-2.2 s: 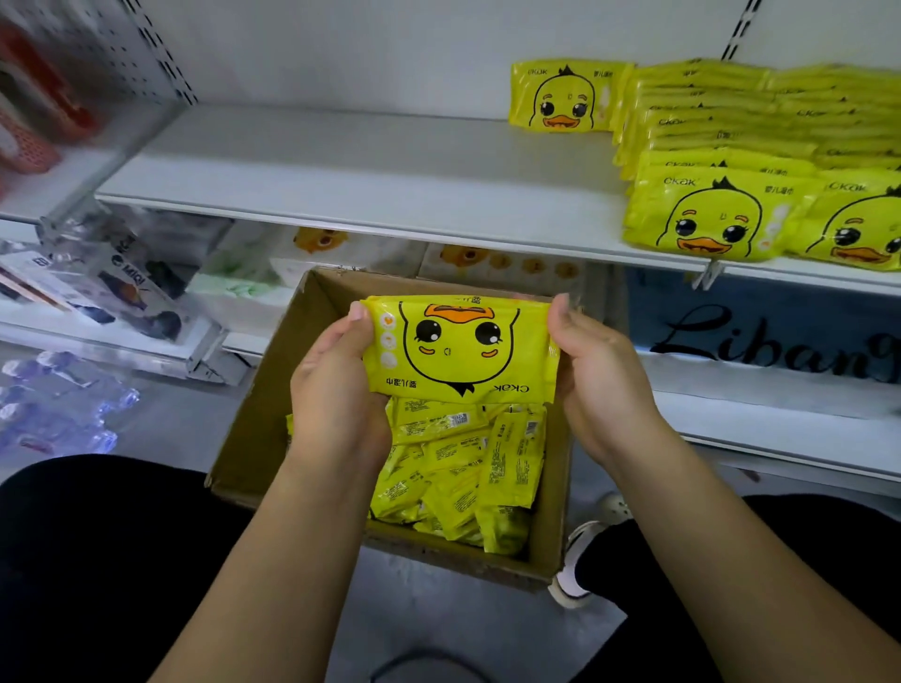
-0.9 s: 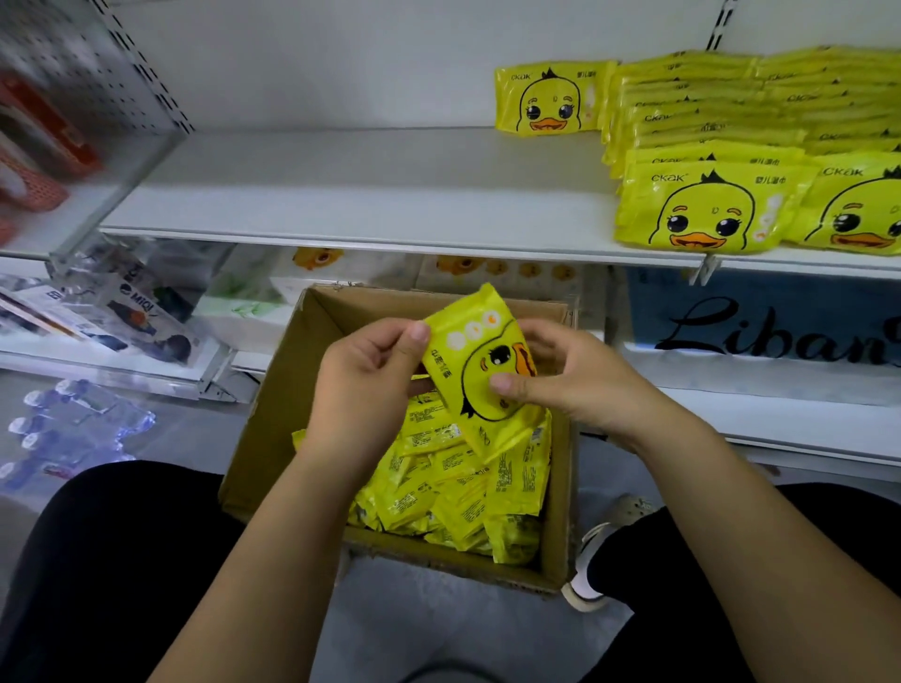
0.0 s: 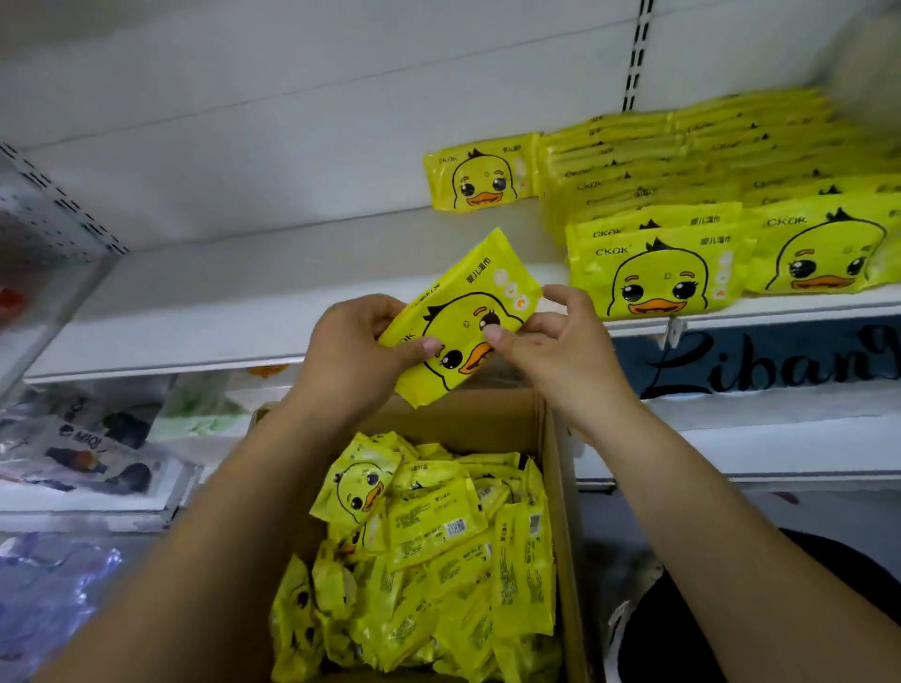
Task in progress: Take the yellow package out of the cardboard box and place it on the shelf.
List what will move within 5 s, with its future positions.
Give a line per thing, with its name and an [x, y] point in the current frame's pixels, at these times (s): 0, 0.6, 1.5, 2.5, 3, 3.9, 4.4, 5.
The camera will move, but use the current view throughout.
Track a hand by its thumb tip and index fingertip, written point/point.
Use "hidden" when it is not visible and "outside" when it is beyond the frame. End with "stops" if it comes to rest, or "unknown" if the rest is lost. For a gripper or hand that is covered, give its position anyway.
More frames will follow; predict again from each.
yellow duck wipes pack: [459, 320] [473, 209] [479, 188] stops
yellow duck wipes pack: [434, 520] [434, 520] [434, 520] [440, 511] [453, 524] [399, 493] [430, 519] [442, 613]
yellow duck wipes pack: [358, 482] [358, 482] [358, 482] [358, 482] [358, 482] [358, 482] [341, 523] outside
open cardboard box: [408, 549] [408, 549] [408, 549] [467, 523] [486, 532] [448, 531] [387, 562] [387, 562]
left hand: [436, 342]/[422, 326] [453, 203]/[441, 192] [431, 208]/[408, 196] [269, 539]/[224, 491] [256, 532]/[219, 488] [229, 525]/[218, 489] [228, 539]/[271, 522] outside/[395, 642]
right hand: [486, 330]/[530, 295] [463, 291]/[489, 258] [471, 292]/[487, 255] [408, 548]/[417, 512] [413, 564]/[428, 504] [347, 518]/[363, 476] [346, 569]/[374, 546] [429, 584]/[429, 559]

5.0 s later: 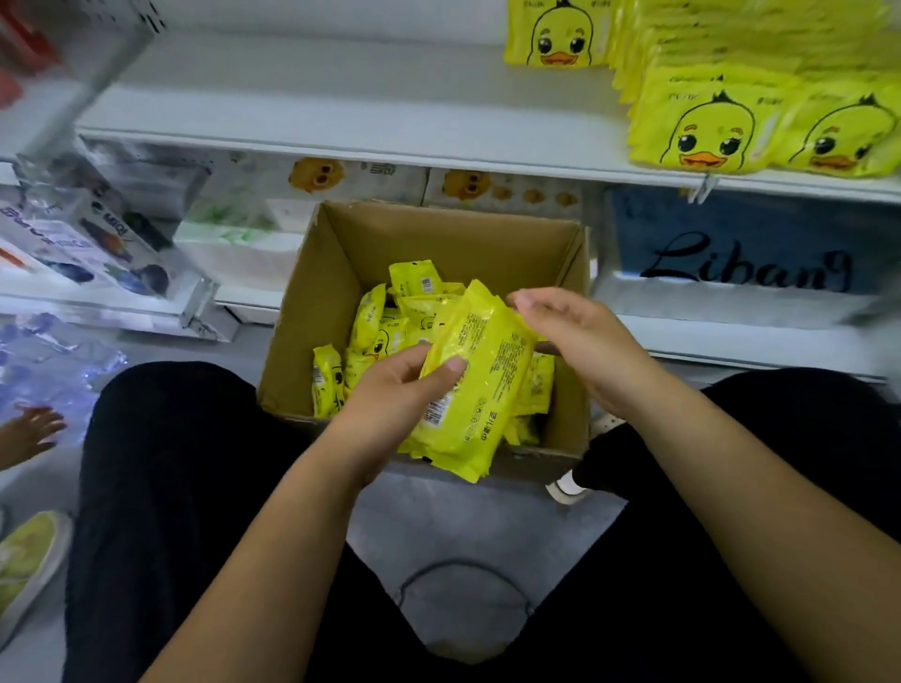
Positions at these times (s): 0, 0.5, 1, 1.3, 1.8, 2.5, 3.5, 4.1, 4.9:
yellow duck wipes pack: [476, 377] [504, 347] [493, 332] [487, 320] [449, 310] [427, 291] [463, 227] [482, 151] [508, 56]
yellow duck wipes pack: [448, 423] [439, 392] [409, 358] [436, 392] [397, 385] [391, 361] [468, 305] [512, 242] [576, 178]
left hand: [466, 354]/[471, 348] [449, 335]/[450, 355] [414, 310]/[406, 357] [437, 336]/[440, 359] [375, 315]/[378, 375] [334, 294]/[372, 345] [461, 233]/[466, 238] [493, 161]/[499, 180] [489, 78]/[475, 66]
right hand: [514, 298]/[504, 297] [546, 281]/[540, 281] [549, 268]/[546, 271] [552, 269]/[532, 277] [524, 278]/[524, 241] [488, 281]/[492, 268] [485, 196]/[495, 181] [523, 183]/[536, 141] [590, 159]/[601, 127]

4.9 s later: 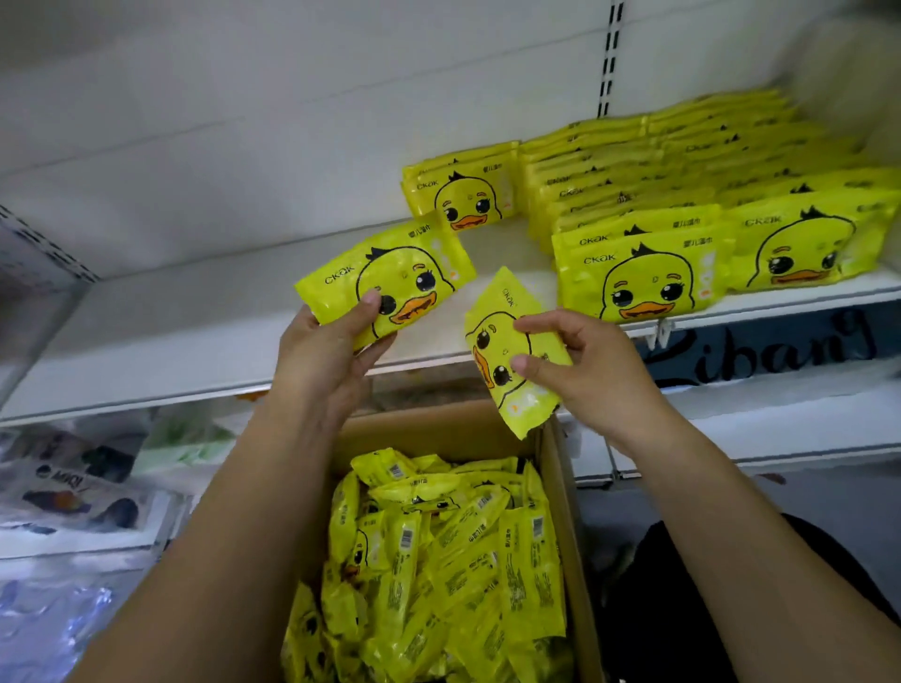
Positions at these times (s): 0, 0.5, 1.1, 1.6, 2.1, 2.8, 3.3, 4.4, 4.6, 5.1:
yellow duck wipes pack: [389, 282] [457, 203] [467, 208] [467, 208] [467, 208] [467, 208] [467, 208] hidden hidden hidden
yellow duck wipes pack: [512, 352] [518, 298] [518, 299] [483, 356] [452, 362] [453, 333] [453, 287] [468, 215] stops
left hand: [379, 300]/[365, 286] [445, 203]/[429, 205] [409, 226]/[419, 256] [403, 340]/[427, 344] [366, 374]/[397, 360] [392, 388]/[402, 378] [434, 319]/[426, 308] [448, 219]/[418, 220] [445, 230]/[401, 223] [320, 417]/[292, 410]
right hand: [511, 360]/[513, 325] [529, 283]/[563, 232] [538, 283]/[556, 255] [550, 287]/[533, 304] [515, 321]/[498, 326] [536, 302]/[522, 303] [530, 282]/[531, 268] [487, 320]/[494, 292] [488, 319]/[495, 290] [416, 454]/[416, 430]

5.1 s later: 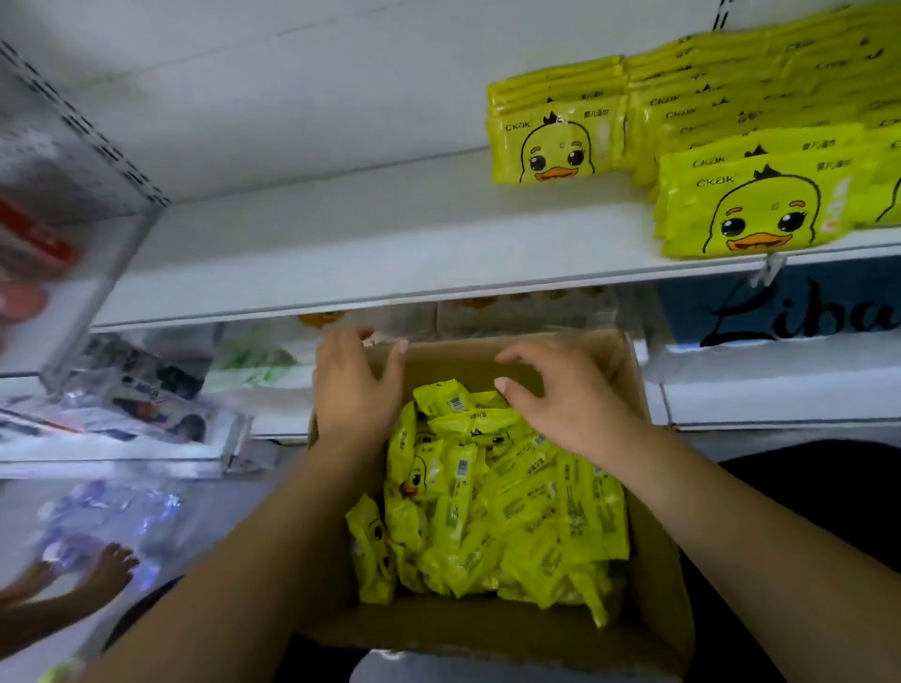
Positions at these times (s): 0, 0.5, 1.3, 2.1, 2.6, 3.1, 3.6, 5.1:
yellow duck wipes pack: hidden [440, 501] [374, 534] [507, 544] [518, 644] [532, 604] [527, 609] [510, 588]
yellow duck wipes pack: hidden hidden [425, 487] [488, 605] [461, 592] [439, 561] [426, 545] [494, 645]
open cardboard box: [493, 500] [510, 483] [516, 473] [473, 476] stops
left hand: [400, 343]/[371, 336] [311, 453]/[314, 468] [306, 451]/[318, 478] [441, 557]/[470, 515] [506, 672]/[484, 606] [411, 614]/[433, 607] [397, 590]/[398, 620] [468, 572]/[470, 563]
right hand: [499, 382]/[497, 361] [443, 520]/[453, 516] [383, 523]/[415, 520] [542, 559]/[523, 522] [583, 562]/[544, 557] [645, 547]/[574, 479] [652, 497]/[615, 500] [584, 555]/[553, 513]

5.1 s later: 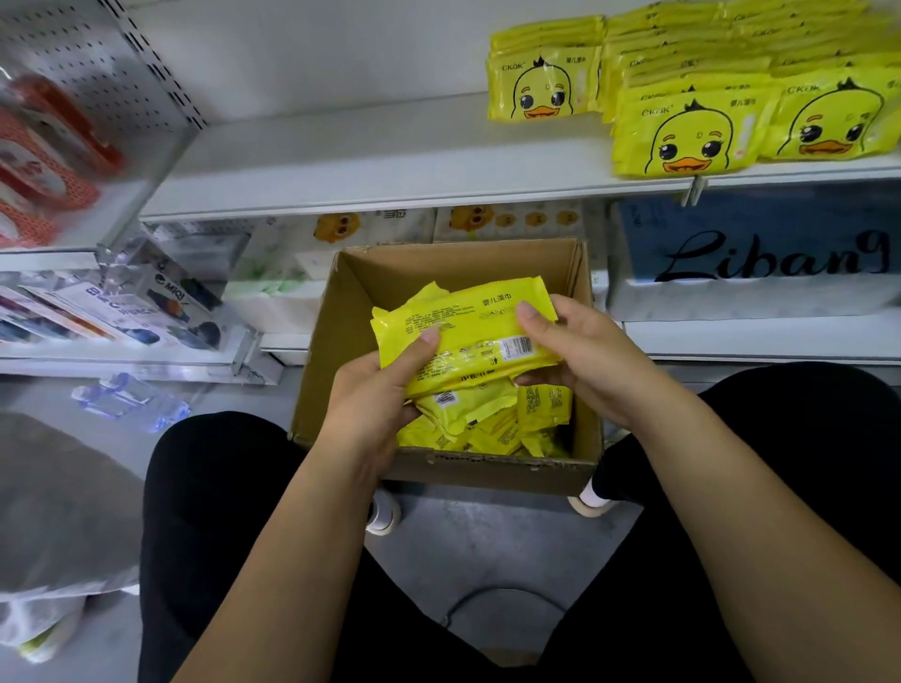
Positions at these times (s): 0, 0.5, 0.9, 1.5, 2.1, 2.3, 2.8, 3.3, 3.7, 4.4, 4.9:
yellow duck wipes pack: [466, 335] [443, 324] [460, 337] [480, 328] [481, 193] [481, 156] [537, 93] [544, 90] stops
yellow duck wipes pack: [453, 391] [441, 380] [417, 398] [453, 285] [516, 261] [550, 230] [557, 228] [559, 201] [548, 205] [516, 299] [504, 270]
left hand: [439, 336]/[442, 344] [418, 321]/[422, 342] [404, 312]/[408, 381] [466, 338]/[462, 332] [465, 213]/[463, 215] [469, 163]/[461, 172] [525, 106]/[518, 95] [529, 97]/[491, 116] [477, 142]/[490, 169] [435, 275]/[447, 299] [434, 280]/[459, 286]
right hand: [515, 314]/[502, 312] [502, 371]/[488, 285] [509, 322]/[502, 314] [527, 279]/[520, 298] [526, 255]/[532, 233] [552, 237]/[569, 204] [560, 209]/[562, 195] [566, 185]/[572, 168] [585, 176]/[586, 166] [582, 242]/[581, 262] [579, 249]/[560, 256]

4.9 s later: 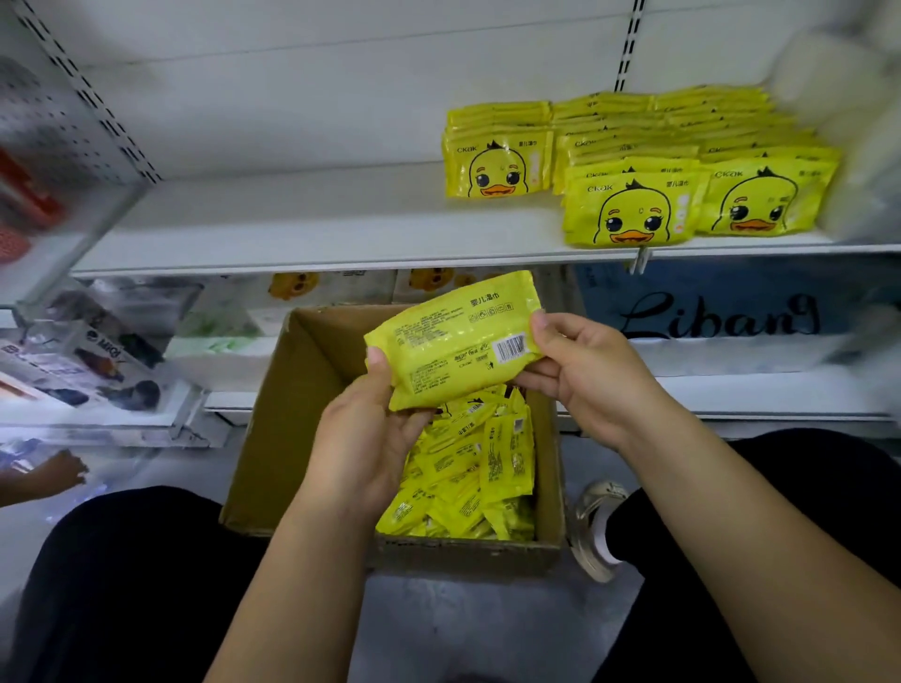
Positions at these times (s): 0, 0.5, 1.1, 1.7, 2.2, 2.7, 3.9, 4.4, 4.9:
yellow duck wipes pack: [456, 341] [471, 338] [443, 388] [477, 411] [443, 373] [490, 302] [503, 178] stops
open cardboard box: [401, 437] [401, 437] [401, 437] [401, 437] [401, 437] [401, 437] [401, 437] [401, 437] [452, 448]
left hand: [382, 352]/[411, 355] [402, 364]/[419, 402] [414, 341]/[446, 377] [422, 374]/[464, 385] [435, 380]/[430, 355] [477, 310]/[466, 301] [487, 179]/[463, 189] [427, 248]/[398, 238] [314, 391]/[264, 370]
right hand: [532, 321]/[513, 327] [553, 314]/[532, 322] [449, 401]/[437, 407] [489, 335]/[500, 320] [481, 402]/[481, 369] [522, 282]/[543, 253] [490, 248]/[512, 227] [474, 271]/[481, 246] [400, 380]/[414, 365]

